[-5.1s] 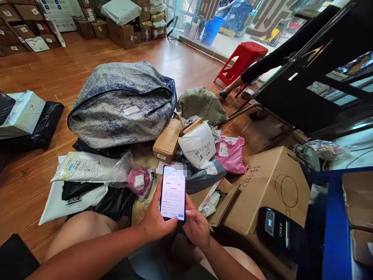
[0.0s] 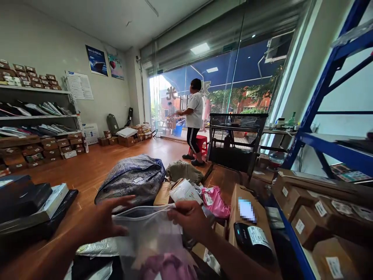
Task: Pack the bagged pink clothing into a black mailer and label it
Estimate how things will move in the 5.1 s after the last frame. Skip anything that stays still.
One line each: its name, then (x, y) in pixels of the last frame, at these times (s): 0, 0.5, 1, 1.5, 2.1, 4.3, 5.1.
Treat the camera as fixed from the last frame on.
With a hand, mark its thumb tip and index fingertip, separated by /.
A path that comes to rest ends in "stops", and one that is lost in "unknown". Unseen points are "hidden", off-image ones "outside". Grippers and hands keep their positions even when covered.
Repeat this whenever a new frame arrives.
pink clothing in clear zip bag: (156, 249) (170, 267) (179, 273) (183, 274) (182, 274) (165, 263) (167, 279)
left hand: (136, 232)/(141, 199) (123, 252)/(133, 229) (139, 255)/(140, 253) (150, 256)/(150, 250) (149, 254)/(153, 250) unknown
right hand: (167, 211)/(167, 215) (195, 220)/(195, 219) (135, 257)/(134, 249) (152, 248)/(152, 247) (155, 251)/(160, 249) (205, 255)/(187, 216) (175, 248)/(176, 230)

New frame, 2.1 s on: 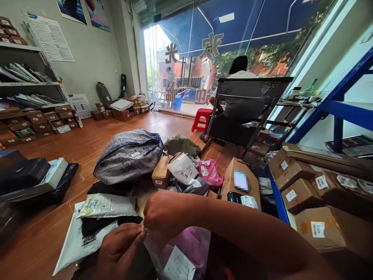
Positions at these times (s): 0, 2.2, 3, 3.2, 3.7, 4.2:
pink clothing in clear zip bag: (180, 250) (163, 235) (165, 241) (165, 242) (166, 241) (168, 244)
right hand: (151, 233)/(157, 229) (204, 233)/(185, 193) (173, 218)/(173, 202) (172, 216)/(174, 211) (187, 227)/(180, 209) (190, 232)/(189, 233)

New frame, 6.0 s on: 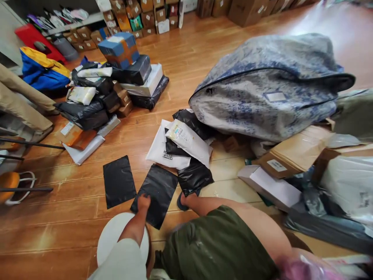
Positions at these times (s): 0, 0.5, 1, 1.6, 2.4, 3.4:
pink clothing in clear zip bag: (309, 269) (309, 269) (309, 269) outside outside outside
black plastic mailer: (119, 181) (121, 177) (143, 175) outside hidden hidden

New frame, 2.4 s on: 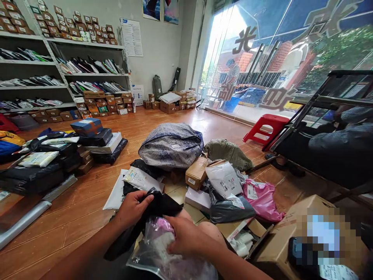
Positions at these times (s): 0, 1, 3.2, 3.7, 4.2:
pink clothing in clear zip bag: (163, 250) (159, 255) hidden hidden (176, 252)
black plastic mailer: (146, 216) (156, 208) (152, 210) (150, 211) hidden
left hand: (155, 197)/(154, 203) (158, 200)/(158, 210) (146, 219)/(148, 210) (149, 236)/(158, 224) unknown
right hand: (172, 251)/(161, 224) (170, 272)/(156, 220) unknown

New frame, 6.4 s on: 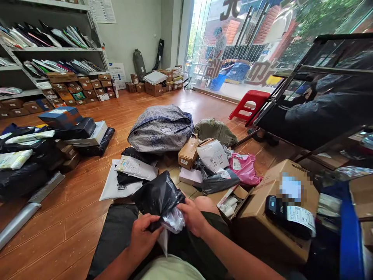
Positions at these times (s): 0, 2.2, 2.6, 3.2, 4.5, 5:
black plastic mailer: (159, 198) (190, 217) (188, 215) (192, 215) (191, 222) (190, 221)
left hand: (161, 224)/(161, 218) (164, 231)/(153, 238) (153, 231)/(152, 223) (149, 231)/(151, 226) (152, 232)/(147, 226) (150, 227)/(149, 223)
right hand: (173, 202)/(170, 201) (183, 217)/(181, 214) (171, 225)/(169, 207) (152, 230)/(150, 229) unknown

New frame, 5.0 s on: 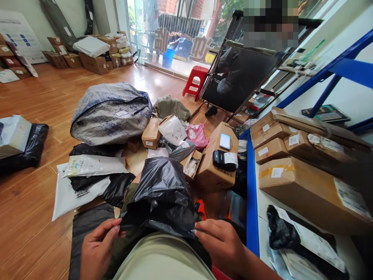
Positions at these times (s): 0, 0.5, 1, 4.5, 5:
left hand: (120, 226)/(120, 221) (119, 230)/(125, 221) (127, 223)/(127, 224) unknown
right hand: (204, 235)/(196, 235) (214, 234)/(209, 233) (214, 224)/(211, 224) (230, 153)/(230, 154) (232, 152)/(231, 152)

